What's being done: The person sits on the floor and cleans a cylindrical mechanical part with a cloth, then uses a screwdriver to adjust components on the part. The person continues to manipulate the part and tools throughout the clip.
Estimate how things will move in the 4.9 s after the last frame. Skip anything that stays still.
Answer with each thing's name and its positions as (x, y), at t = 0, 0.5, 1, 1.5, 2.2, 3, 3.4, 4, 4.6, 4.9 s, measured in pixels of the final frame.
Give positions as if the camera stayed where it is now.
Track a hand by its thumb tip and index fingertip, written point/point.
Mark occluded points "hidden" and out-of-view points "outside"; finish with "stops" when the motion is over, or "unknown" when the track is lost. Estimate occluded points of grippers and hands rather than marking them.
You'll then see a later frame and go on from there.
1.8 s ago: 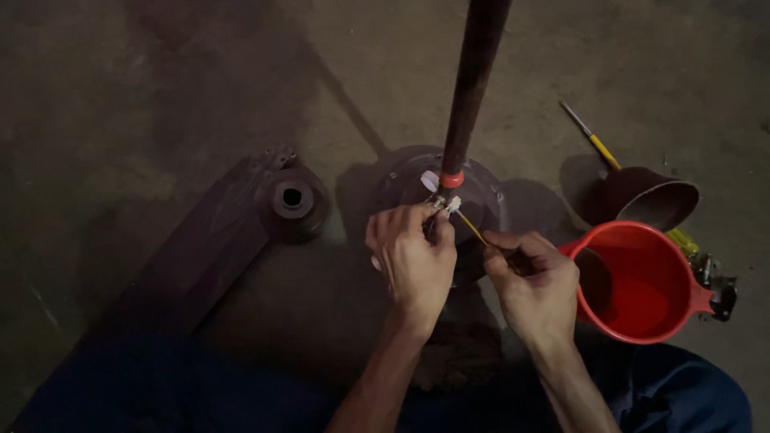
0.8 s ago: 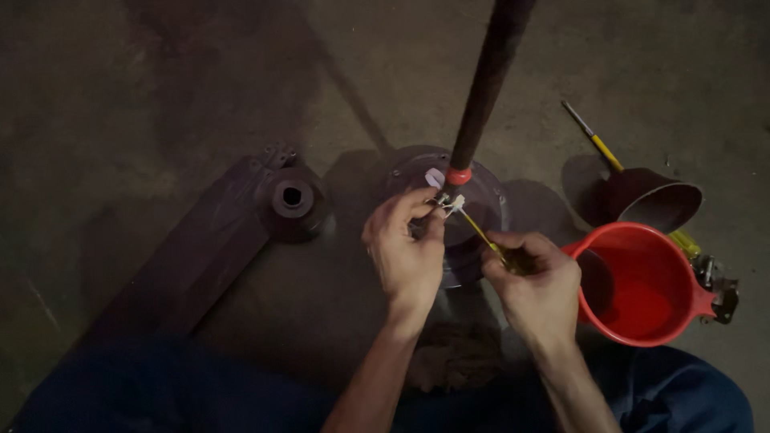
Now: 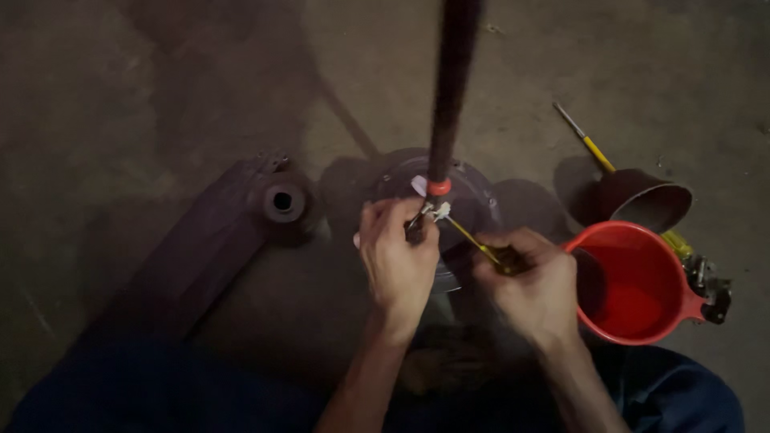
yellow screwdriver with translucent handle: (484, 249) (481, 246) (484, 245) (485, 230) (495, 214) (466, 222) (472, 220) (485, 229) (470, 215) (484, 228)
ceiling fan motor with downrod: (438, 198) (438, 194) (439, 189) (435, 182) (435, 178) stops
right hand: (479, 260)/(480, 238) (478, 258)/(482, 236) (480, 256)/(488, 229) (483, 242)/(492, 225) (496, 227)/(511, 207) (473, 237)/(486, 242) (482, 229)/(501, 240) (476, 228)/(497, 216) (483, 230)/(504, 239) (473, 231)/(495, 218)

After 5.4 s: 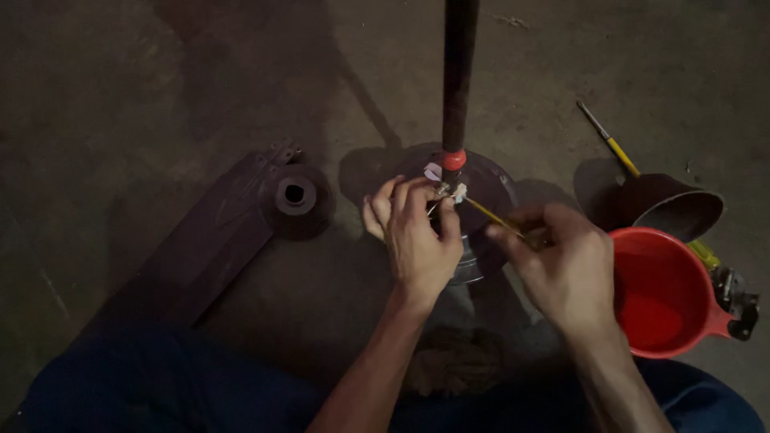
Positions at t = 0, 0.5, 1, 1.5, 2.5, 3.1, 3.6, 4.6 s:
yellow screwdriver with translucent handle: (505, 225) (504, 226) (503, 229) (500, 241) (493, 225) (499, 239) (485, 249) (491, 252)
ceiling fan motor with downrod: (452, 174) (453, 174) (454, 176) (456, 180) (463, 205) stops
left hand: (451, 204)/(441, 193) (450, 205)/(442, 194) (450, 205)/(442, 193) (450, 209)/(441, 199) (452, 229)/(442, 215) (450, 241)/(445, 233) (452, 252)/(449, 243) (454, 256)/(451, 247)
right hand: (494, 231)/(518, 218) (494, 232)/(517, 223) (492, 234)/(516, 222) (489, 242)/(511, 234) (479, 227)/(472, 217) (474, 245)/(474, 230) (467, 252)/(470, 252) (471, 259)/(478, 249)

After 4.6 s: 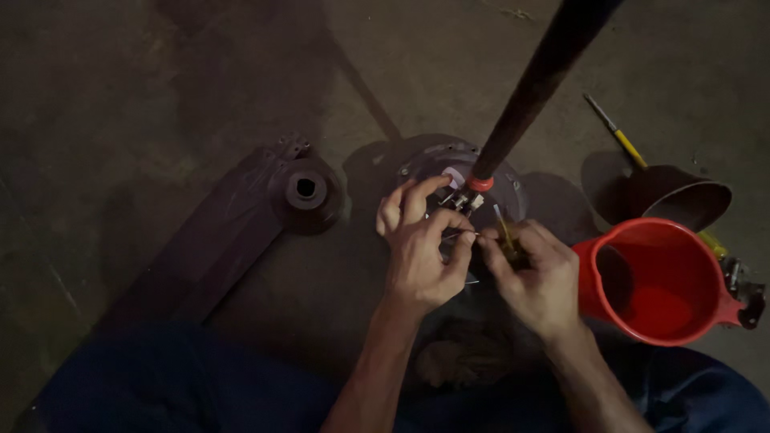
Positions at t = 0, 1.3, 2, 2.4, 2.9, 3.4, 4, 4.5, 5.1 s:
yellow screwdriver with translucent handle: (507, 236) (532, 228) (518, 227) (507, 217) (518, 201) stops
ceiling fan motor with downrod: (475, 194) (478, 193) (483, 168) (466, 145) (471, 130) (480, 121) (483, 123) (487, 126) (488, 131)
left hand: (470, 240)/(467, 231) (466, 242)/(465, 232) (483, 198)/(482, 188) (474, 169)/(469, 161) (480, 151)/(471, 145) (491, 144)/(481, 137) (493, 143)/(481, 137) (494, 149)/(484, 143) (497, 151)/(486, 144)
right hand: (486, 243)/(494, 232) (511, 235)/(504, 235) (524, 239)/(528, 223) (509, 228)/(520, 203) (519, 211)/(530, 194) (523, 205)/(532, 190) (524, 205)/(534, 191) (519, 204)/(531, 191) (516, 208)/(522, 191)

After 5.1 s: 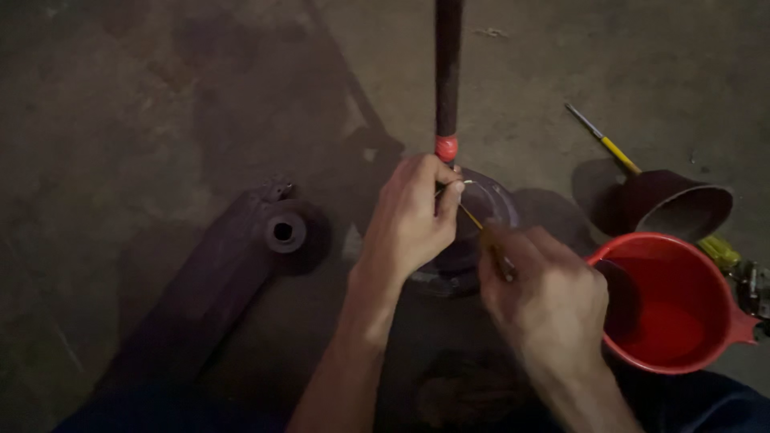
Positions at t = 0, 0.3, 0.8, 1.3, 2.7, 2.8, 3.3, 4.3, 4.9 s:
yellow screwdriver with translucent handle: (487, 235) (493, 238) (489, 237) (487, 236) (473, 218) (471, 219) (488, 257) (486, 285) (489, 281)
ceiling fan motor with downrod: (448, 160) (447, 160) (445, 160) (448, 160) (442, 162) (441, 162) (447, 183) (439, 220) (444, 215)
left hand: (461, 181)/(447, 175) (461, 181)/(447, 175) (458, 183)/(444, 177) (458, 185)/(445, 179) (456, 183)/(444, 180) (455, 186)/(444, 181) (460, 207)/(448, 197) (423, 250)/(411, 246) (428, 249)/(419, 247)
right hand: (486, 245)/(491, 225) (488, 242)/(499, 230) (486, 252)/(497, 225) (486, 246)/(500, 242) (486, 263)/(481, 228) (484, 261)/(489, 224) (488, 270)/(506, 249) (486, 300)/(496, 275) (488, 299)/(502, 274)

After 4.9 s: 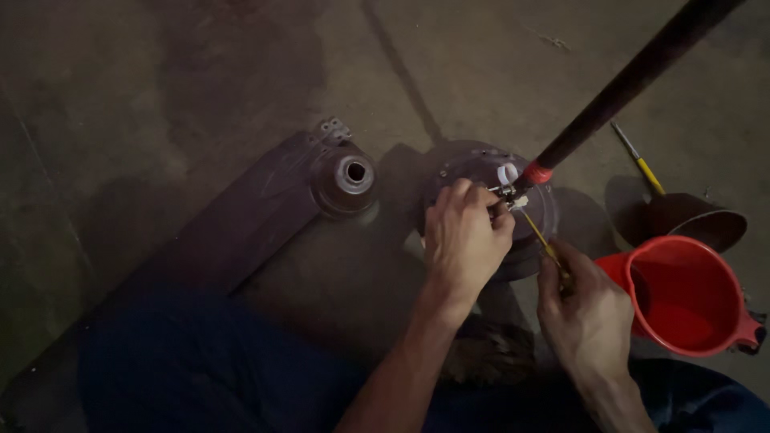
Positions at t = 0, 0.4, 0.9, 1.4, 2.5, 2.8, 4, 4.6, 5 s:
yellow screwdriver with translucent handle: (549, 249) (550, 251) (546, 252) (549, 245) (569, 219) (564, 212) (544, 216) (546, 211) (565, 219)
ceiling fan motor with downrod: (526, 184) (527, 184) (526, 185) (522, 182) (516, 174) (517, 172) (524, 164) stops
left hand: (503, 212)/(493, 209) (503, 209)/(493, 205) (506, 209)/(496, 205) (507, 208)/(498, 199) (506, 201)/(498, 194) (508, 200)/(497, 196) (512, 188)/(506, 179) (514, 190)/(504, 179) (515, 185)/(505, 172)
right hand: (548, 263)/(559, 246) (545, 259)/(557, 243) (546, 263)/(556, 241) (549, 260)/(558, 235) (568, 230)/(570, 208) (573, 230)/(570, 206) (546, 228)/(550, 218) (557, 224)/(568, 223) (554, 222)/(569, 214)

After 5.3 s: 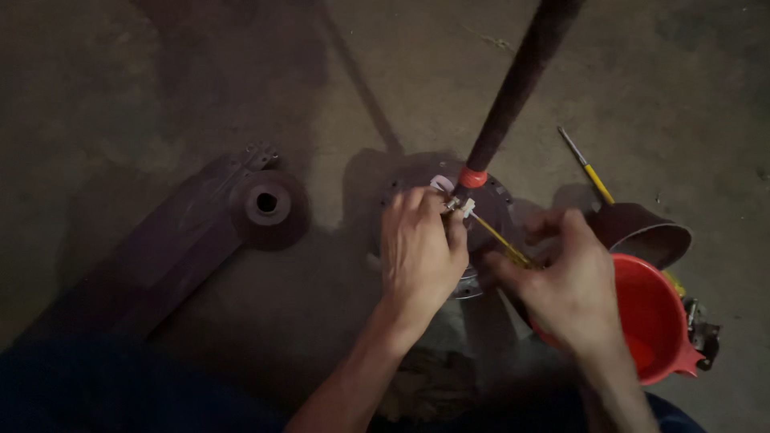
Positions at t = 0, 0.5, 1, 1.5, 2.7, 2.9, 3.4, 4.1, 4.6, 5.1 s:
yellow screwdriver with translucent handle: (511, 250) (500, 229) (501, 231) (502, 230) (509, 231) (518, 242) (512, 234) (512, 239) (515, 236) (518, 245)
right hand: (492, 256)/(532, 229) (503, 241)/(525, 232) (503, 245)/(526, 242) (504, 247)/(525, 238) (508, 244)/(524, 229) (512, 256)/(534, 222) (507, 247)/(524, 237) (504, 249)/(524, 248) (508, 244)/(527, 239) (509, 256)/(529, 244)

